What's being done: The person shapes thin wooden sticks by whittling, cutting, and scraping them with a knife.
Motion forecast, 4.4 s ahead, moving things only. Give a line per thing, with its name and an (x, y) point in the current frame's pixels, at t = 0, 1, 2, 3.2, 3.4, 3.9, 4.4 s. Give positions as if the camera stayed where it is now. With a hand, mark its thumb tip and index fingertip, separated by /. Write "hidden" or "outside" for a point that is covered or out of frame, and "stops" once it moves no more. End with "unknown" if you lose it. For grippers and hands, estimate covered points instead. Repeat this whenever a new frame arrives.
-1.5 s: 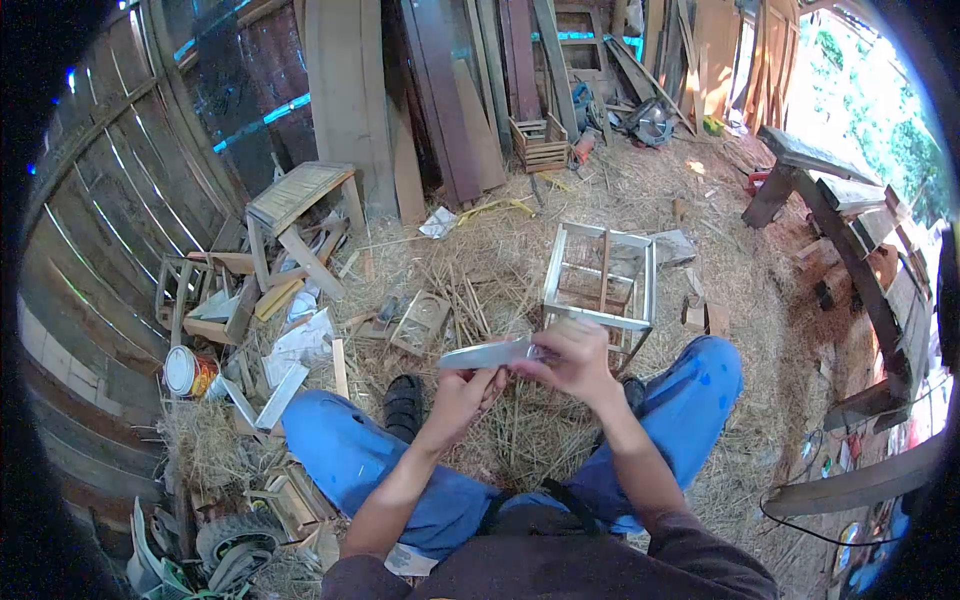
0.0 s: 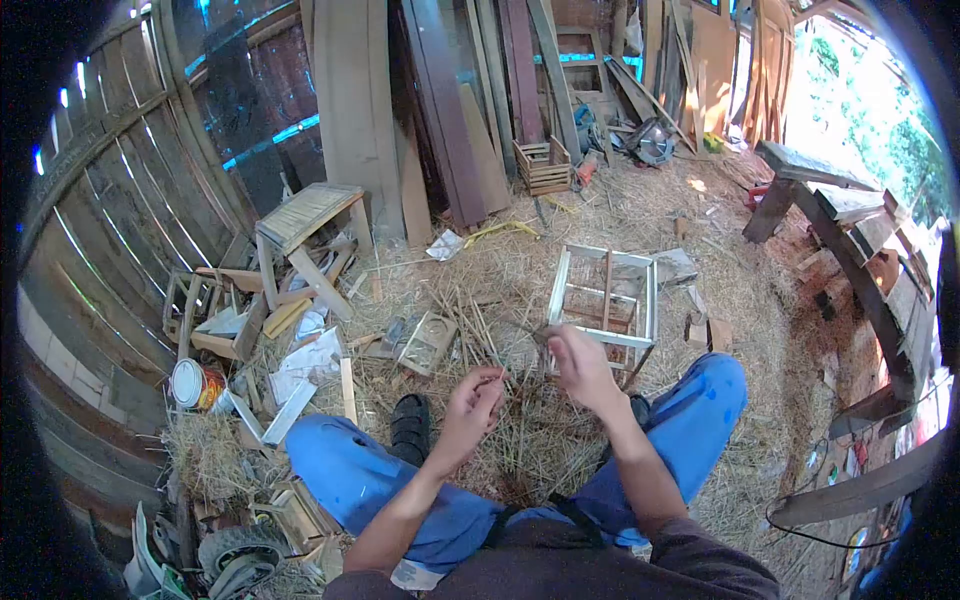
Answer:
knife with dark handle: (546, 337) (532, 355) (539, 311) (536, 315) (518, 362) (546, 307) (511, 355)
right hand: (549, 342)/(551, 338) (547, 348)/(554, 350) (539, 326)/(552, 329) (539, 324)/(546, 326) (526, 360)/(535, 359) (539, 325)/(547, 327) (517, 363)/(533, 368)

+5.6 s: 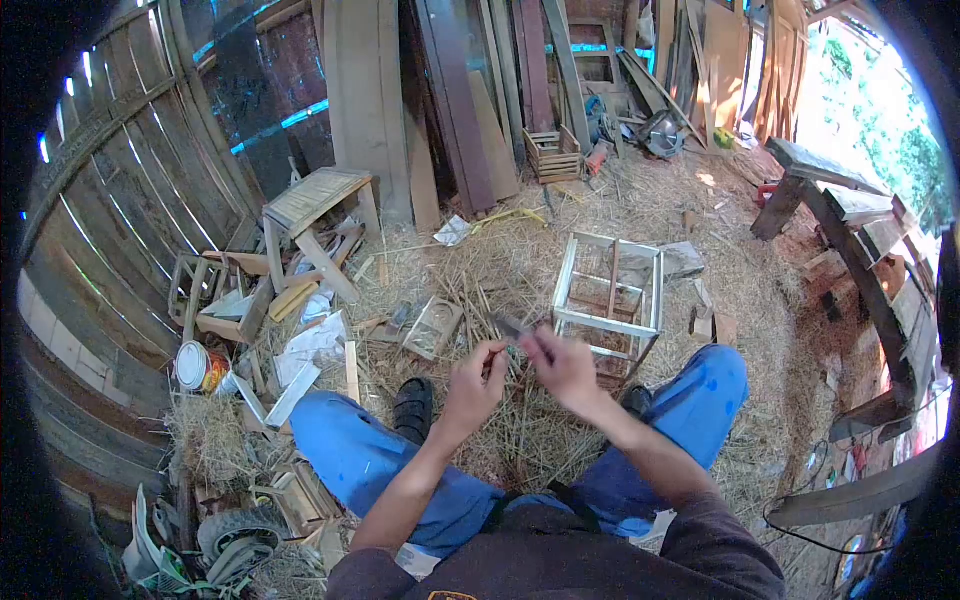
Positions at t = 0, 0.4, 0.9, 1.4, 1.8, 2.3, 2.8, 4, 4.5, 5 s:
knife with dark handle: (523, 336) (515, 338) (542, 335) (568, 296) (542, 329) (540, 320) (562, 297) (531, 336) (526, 343) (530, 328)
thin wooden stick: (522, 330) (517, 332) (519, 357) (531, 335) (524, 336) (521, 337) (528, 341) (523, 347) stops
right hand: (525, 343)/(535, 345) (514, 346)/(529, 347) (525, 346)/(524, 347) (560, 313)/(558, 313) (540, 333)/(546, 342) (537, 323)/(544, 330) (558, 309)/(560, 319) (537, 338)/(545, 350) (532, 341)/(540, 352) (530, 332)/(539, 346)

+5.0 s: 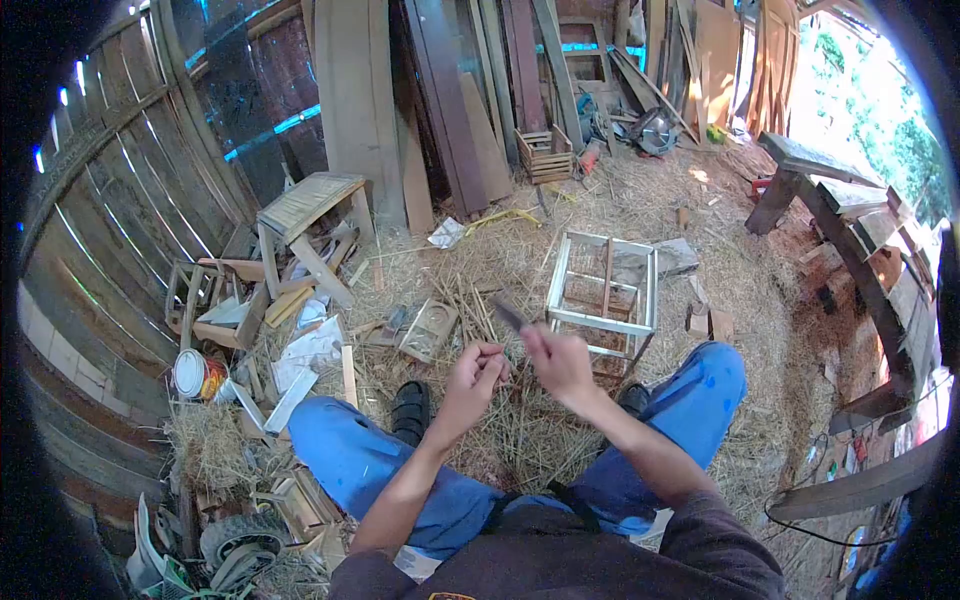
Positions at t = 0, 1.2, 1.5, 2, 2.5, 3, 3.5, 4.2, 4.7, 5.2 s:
knife with dark handle: (523, 328) (535, 335) (553, 323) (538, 325) (535, 327) (537, 324) (536, 326) (541, 335) (538, 323) (541, 317)
thin wooden stick: (513, 342) (538, 324) (544, 317) (521, 342) stops
right hand: (524, 333)/(533, 347) (519, 344)/(522, 342) (530, 327)/(533, 336) (550, 323)/(543, 324) (544, 321)/(541, 334) (541, 324)/(543, 337) (535, 323)/(539, 339) (519, 337)/(536, 346) (546, 317)/(544, 339) (546, 309)/(550, 334)

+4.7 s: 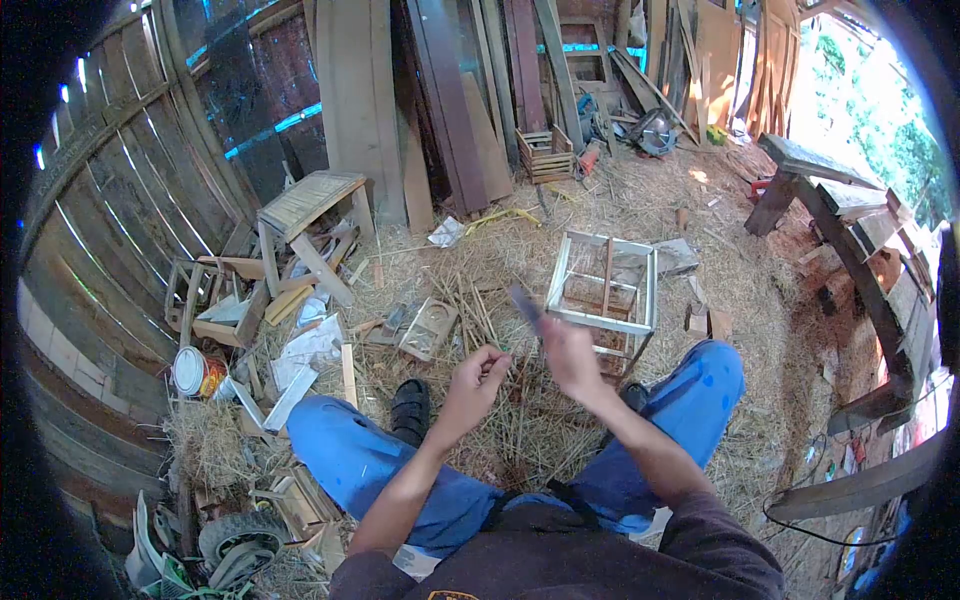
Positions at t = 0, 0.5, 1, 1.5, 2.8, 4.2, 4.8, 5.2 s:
thin wooden stick: (526, 343) (527, 342) (519, 348) (518, 346) (559, 304) (525, 341) (539, 324) (558, 305)
right hand: (547, 316)/(545, 337) (547, 308)/(550, 333) (516, 342)/(530, 351) (516, 340)/(529, 345) (521, 342)/(528, 346) (547, 318)/(545, 353) (520, 337)/(532, 346) (520, 335)/(532, 347)

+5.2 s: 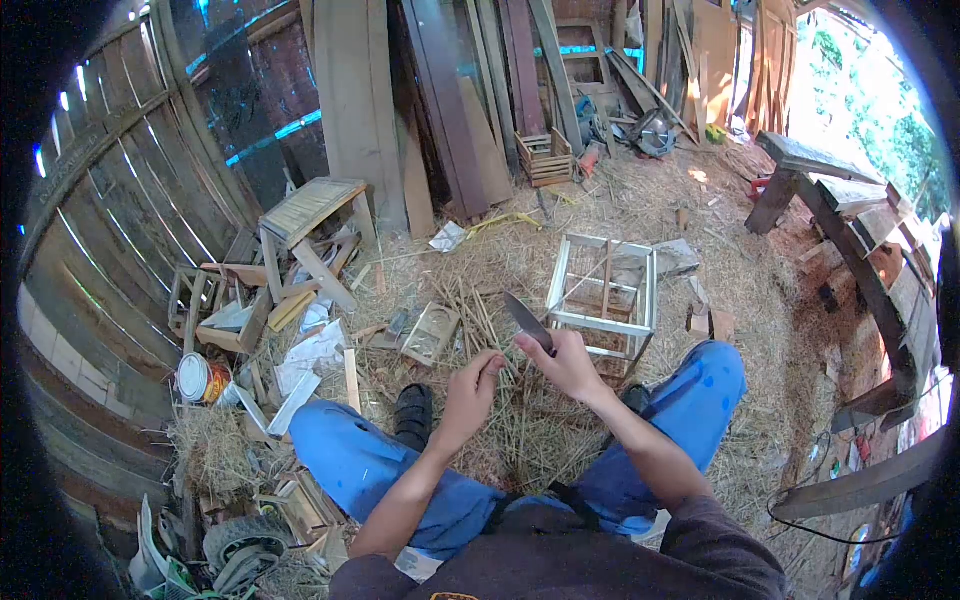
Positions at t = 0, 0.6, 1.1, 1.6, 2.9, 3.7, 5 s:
knife with dark handle: (538, 333) (555, 317) (548, 329) (533, 342) (514, 341) (536, 321) (515, 354)
thin wooden stick: (557, 307) (530, 329) (524, 365) (505, 362) (500, 359) (490, 340) (502, 372)
left hand: (497, 359)/(498, 354) (493, 359)/(493, 355) (477, 341)/(451, 319) (508, 359)/(509, 343) (499, 363)/(506, 353) (482, 364)/(484, 345) (498, 368)/(503, 367)
right hand: (519, 338)/(532, 350) (533, 329)/(547, 318) (521, 344)/(529, 344) (510, 345)/(506, 353) (513, 354)/(513, 327) (548, 320)/(555, 299) (513, 367)/(517, 342)

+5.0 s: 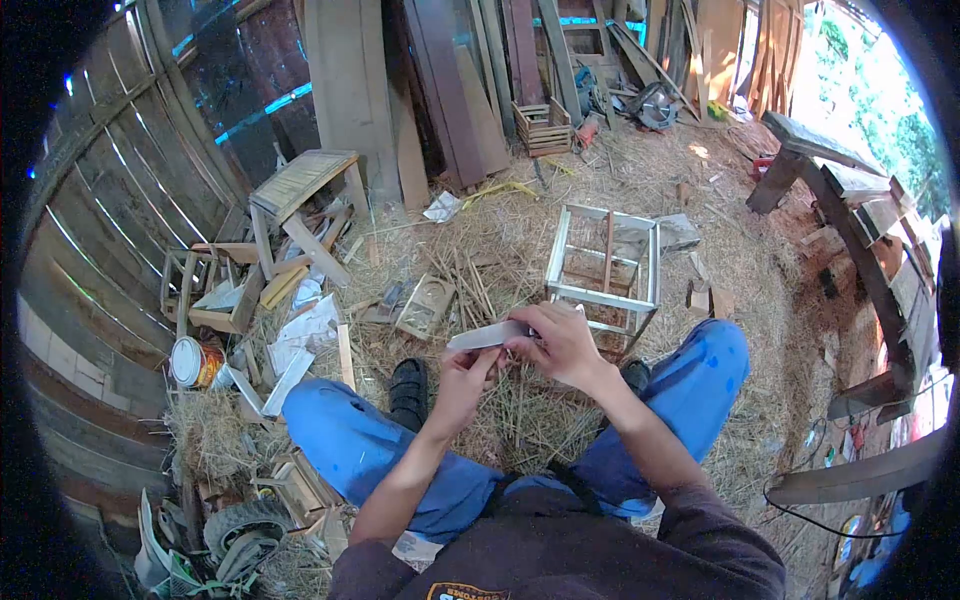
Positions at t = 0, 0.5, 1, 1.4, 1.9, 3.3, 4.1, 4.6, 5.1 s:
knife with dark handle: (514, 330) (606, 256) (507, 340) (520, 333) (579, 276) (551, 300) (522, 339) (529, 339) (541, 298)
thin wooden stick: (501, 349) (491, 326) (503, 304) (503, 349) (498, 336) (487, 322) (504, 360) (503, 356) (489, 327)
left hand: (496, 345)/(501, 344) (484, 357)/(487, 336) (490, 347)/(491, 322) (499, 348)/(502, 326) (491, 354)/(494, 337) (472, 347)/(476, 327) (503, 353)/(507, 344) (500, 361)/(504, 346) (480, 352)/(485, 343)
right hand: (513, 345)/(516, 317) (608, 265)/(612, 250) (503, 354)/(511, 323) (512, 350)/(536, 319) (565, 277)/(593, 272) (539, 305)/(569, 292) (509, 355)/(539, 323) (529, 338)/(553, 315) (521, 310)/(554, 291)

